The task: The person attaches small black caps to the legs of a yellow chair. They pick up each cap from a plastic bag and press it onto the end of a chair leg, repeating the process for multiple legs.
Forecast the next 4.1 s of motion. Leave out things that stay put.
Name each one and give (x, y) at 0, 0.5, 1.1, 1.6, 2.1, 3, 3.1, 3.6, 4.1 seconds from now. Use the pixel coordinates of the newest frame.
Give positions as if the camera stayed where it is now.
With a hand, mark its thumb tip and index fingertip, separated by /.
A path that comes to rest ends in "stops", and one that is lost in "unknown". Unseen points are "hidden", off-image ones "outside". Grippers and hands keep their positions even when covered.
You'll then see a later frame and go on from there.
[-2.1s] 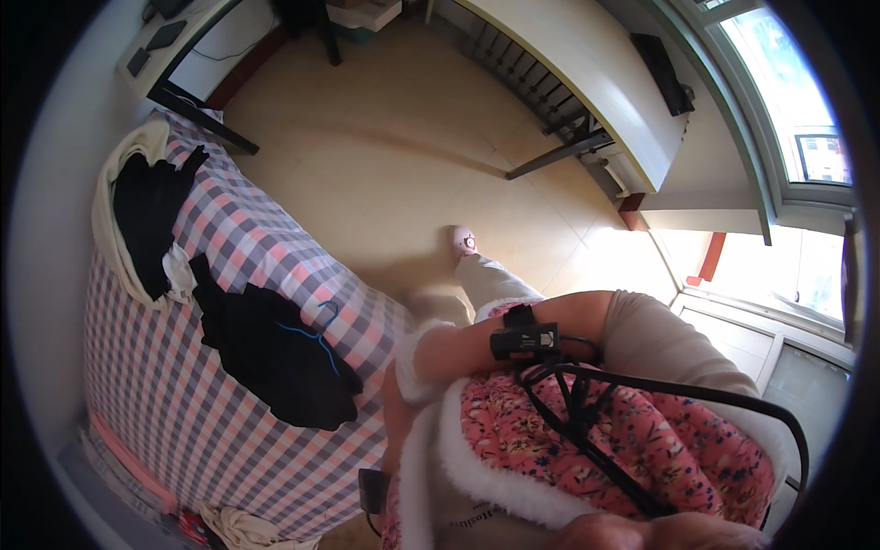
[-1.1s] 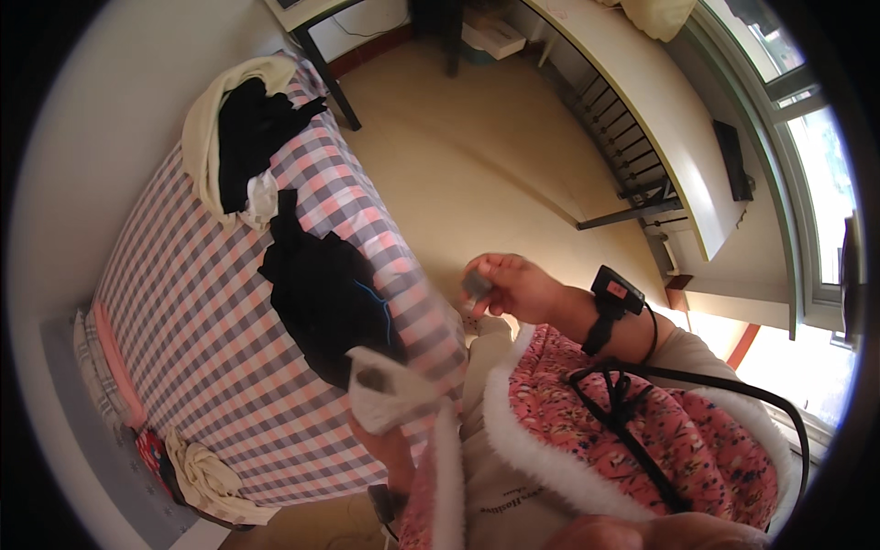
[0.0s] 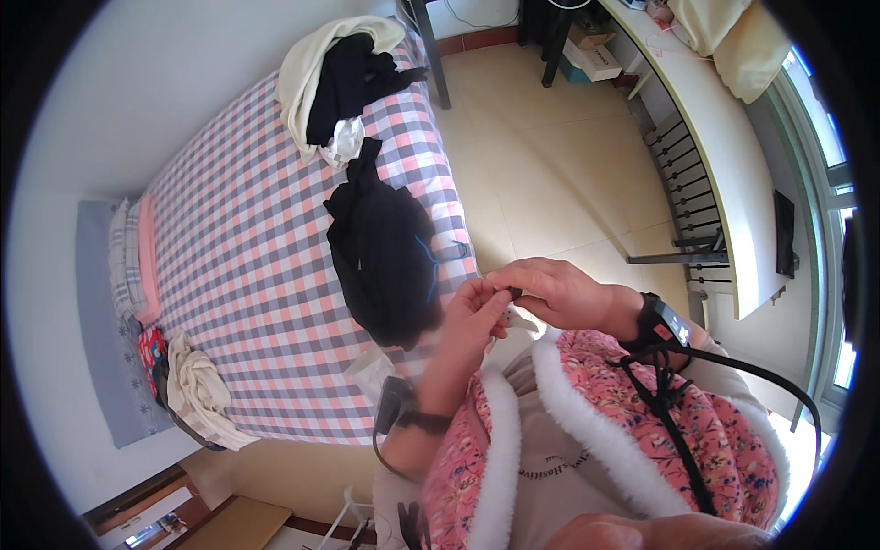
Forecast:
small dark gray leg cap: (513, 293) (515, 271) (509, 267) (507, 273) (509, 272) (510, 273) (507, 271) (510, 279) (512, 285)
left hand: (499, 289)/(498, 287) (511, 283)/(502, 283) (506, 278)/(496, 279) (492, 280)/(483, 283) (512, 286)/(499, 265) (510, 280)/(501, 259) (510, 280)/(498, 259) (511, 284)/(509, 268) (510, 289)/(507, 277)
right hand: (522, 304)/(489, 280) (522, 286)/(528, 265) (527, 270)/(527, 257) (528, 268)/(531, 261) (521, 281)/(522, 275) (513, 276)/(515, 261) (514, 275)/(516, 262) (515, 283)/(514, 271) (512, 287)/(514, 277)

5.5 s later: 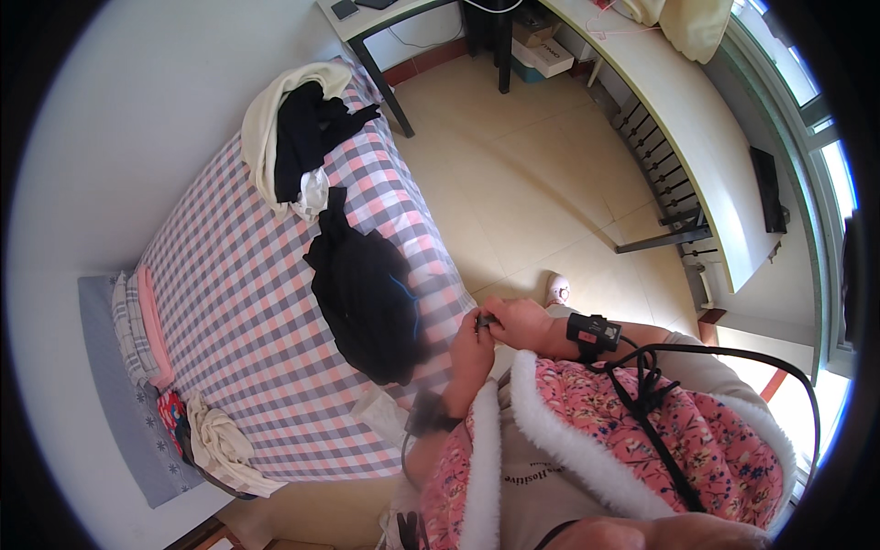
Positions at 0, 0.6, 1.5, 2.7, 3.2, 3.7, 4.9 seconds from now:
translucent plastic bag: (380, 414) (380, 414) (380, 414) (380, 414) (359, 447) (354, 465) (382, 476)
small dark gray leg cap: (484, 320) (491, 320) (480, 343) (447, 380) (455, 369) (424, 413) hidden
left hand: (485, 324)/(482, 313) (493, 324)/(489, 315) (482, 344)/(479, 336) (447, 370)/(455, 365) (396, 445)/(354, 461) (388, 461)/(356, 474) (378, 467)/(394, 435)
right hand: (489, 324)/(490, 312) (495, 322)/(495, 307) (488, 347)/(485, 336) (457, 388)/(437, 373) (459, 371)/(451, 360) (428, 416)/(416, 404) (395, 487)/(365, 434)

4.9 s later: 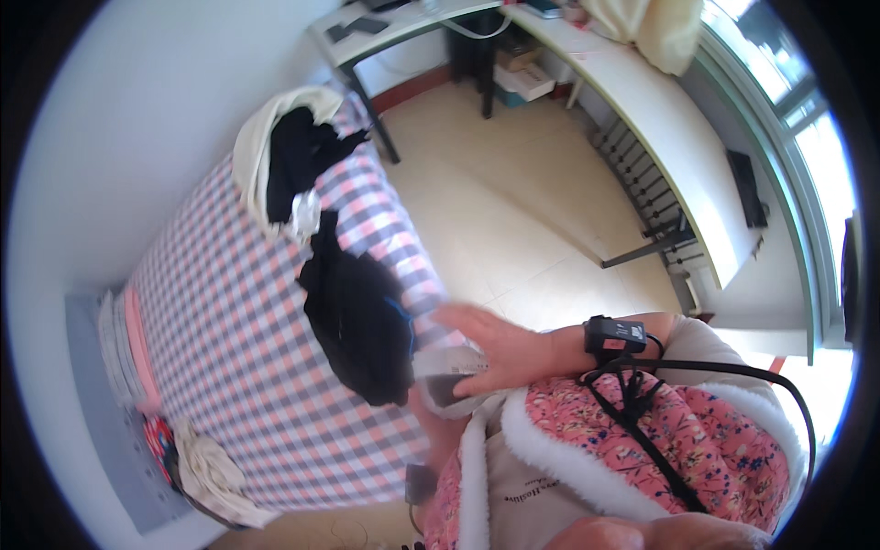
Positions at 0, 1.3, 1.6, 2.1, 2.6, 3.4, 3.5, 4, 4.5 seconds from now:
translucent plastic bag: (447, 378) (500, 388) (555, 415) (642, 492) (789, 308) (725, 89) (725, 98) (719, 79) (698, 49)
left hand: (432, 389)/(441, 361) (488, 394)/(528, 385) (548, 423)/(568, 418) (645, 479)/(660, 475) (781, 288)/(778, 291) (714, 65)/(716, 70) (719, 74)/(719, 78) (718, 61)/(710, 61) (699, 37)/(693, 38)
right hand: (464, 382)/(437, 318) (499, 427)/(546, 404) (573, 438)/(609, 423) (681, 512)/(685, 506) (823, 287)/(827, 279) (725, 67)/(724, 69) (729, 75)/(727, 77) (724, 59)/(719, 59) (708, 29)/(705, 32)

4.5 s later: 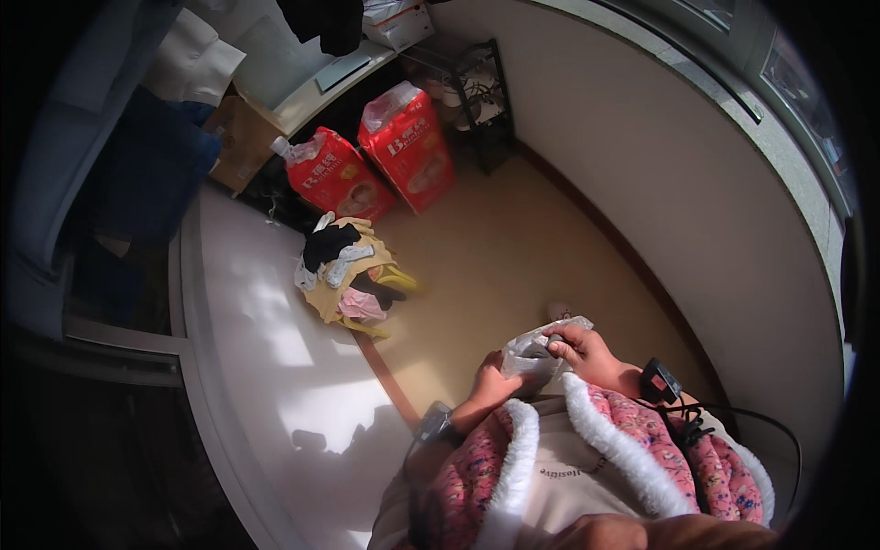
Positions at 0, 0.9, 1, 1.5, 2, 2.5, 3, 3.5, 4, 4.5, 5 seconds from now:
translucent plastic bag: (536, 352) (489, 269) (491, 264) (483, 252) (449, 242) (443, 280) stops
small dark gray leg cap: hidden hidden hidden hidden hidden (442, 263) (436, 284) (433, 297) (431, 300) (422, 310) (425, 312)
yellow metal-legged chair: (355, 282) (355, 282) (355, 282) (355, 282) (355, 282) (308, 308) (300, 316) (298, 314) (298, 323) (298, 327) (300, 344)
left hand: (528, 373)/(518, 352) (449, 259)/(447, 252) (449, 254)/(446, 246) (457, 249)/(455, 243) (418, 273)/(415, 273) (411, 284)/(404, 288) (420, 293)/(418, 296) (419, 296)/(417, 299) (420, 301)/(416, 303) (421, 304)/(416, 307) (419, 311)/(418, 314)
right hand: (552, 346)/(547, 336) (441, 236)/(455, 241) (443, 229)/(453, 236) (449, 233)/(456, 234) (433, 229)/(441, 227) (434, 260)/(436, 267) (437, 281)/(441, 282) (433, 295)/(435, 297) (430, 302)/(433, 304) (424, 313)/(424, 315) (429, 317)/(428, 318)

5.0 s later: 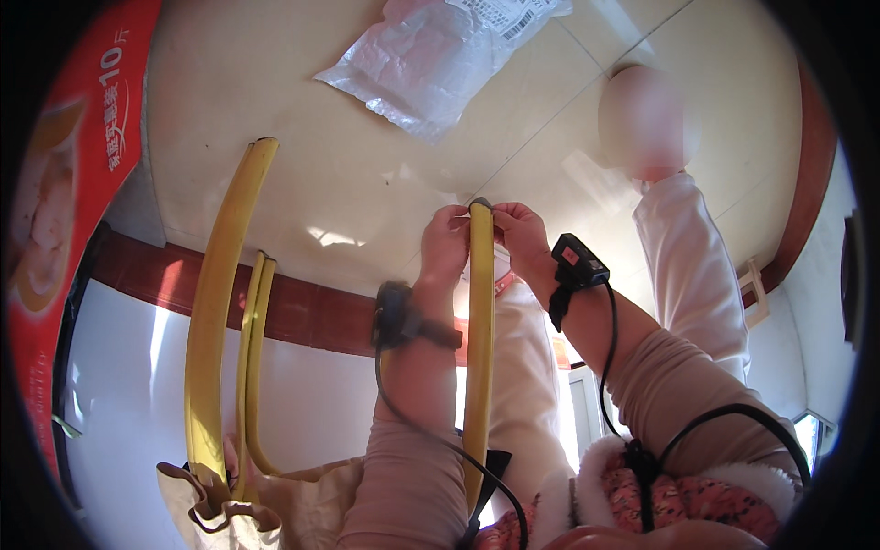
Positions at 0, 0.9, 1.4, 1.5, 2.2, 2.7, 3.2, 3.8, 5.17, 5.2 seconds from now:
small dark gray leg cap: (480, 202) (494, 216) (495, 228) (498, 230) (514, 241) (516, 244) (516, 242) (510, 238) (507, 249) (508, 248)
yellow metal-legged chair: (309, 419) (340, 427) (353, 439) (356, 439) (369, 440) (374, 440) (373, 440) (373, 438) stops
left hand: (472, 214)/(466, 213) (487, 233)/(486, 225) (493, 240)/(485, 233) (494, 244)/(490, 238) (513, 253)/(506, 256) (509, 254)/(505, 259) (502, 248)/(502, 251) (494, 239)/(494, 240) (491, 257)/(492, 254) (492, 258)/(492, 255)
right hand: (492, 209)/(491, 211) (503, 225)/(503, 225) (506, 236)/(505, 237) (507, 238)/(505, 239) (520, 253)/(520, 256) (526, 255)/(527, 257) (528, 252)/(529, 253) (521, 247)/(522, 246) (521, 256)/(524, 253) (521, 255)/(523, 252)

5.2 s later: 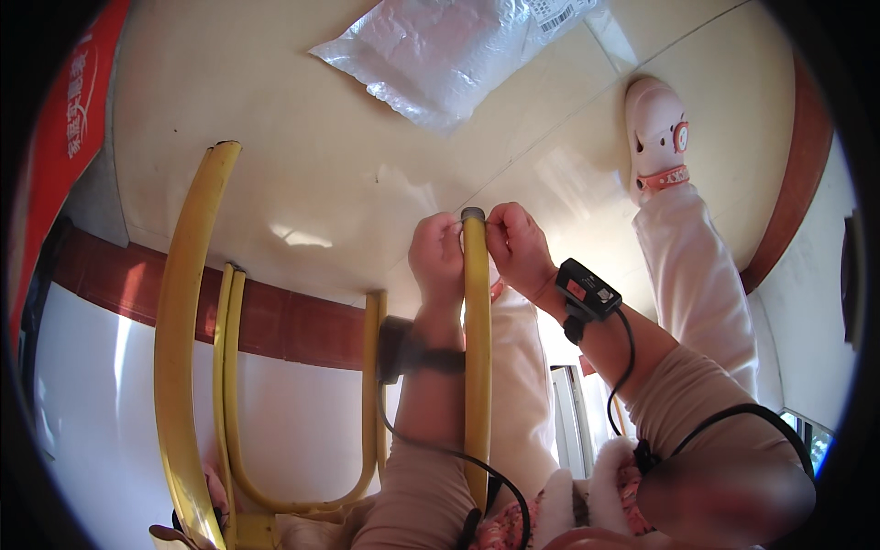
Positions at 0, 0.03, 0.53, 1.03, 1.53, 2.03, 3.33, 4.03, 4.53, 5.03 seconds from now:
small dark gray leg cap: (473, 214) (473, 214) (481, 229) (481, 233) (482, 240) (486, 248) (485, 251) (477, 246) stops
left hand: (453, 224)/(454, 221) (453, 225)/(454, 222) (469, 237)/(467, 238) (480, 246)/(473, 248) (493, 267)/(489, 281) (490, 272)/(492, 283) (481, 273)/(479, 270) (482, 259)/(478, 257) (456, 253)/(462, 244) (486, 257)/(469, 262)
right hand: (490, 224)/(493, 220) (490, 223)/(492, 219) (498, 244)/(499, 232) (493, 253)/(496, 254) (489, 252)/(482, 252) (493, 260)/(491, 263) (504, 277)/(512, 275) (492, 255)/(498, 254) (505, 238)/(499, 241) (517, 197)/(509, 190)

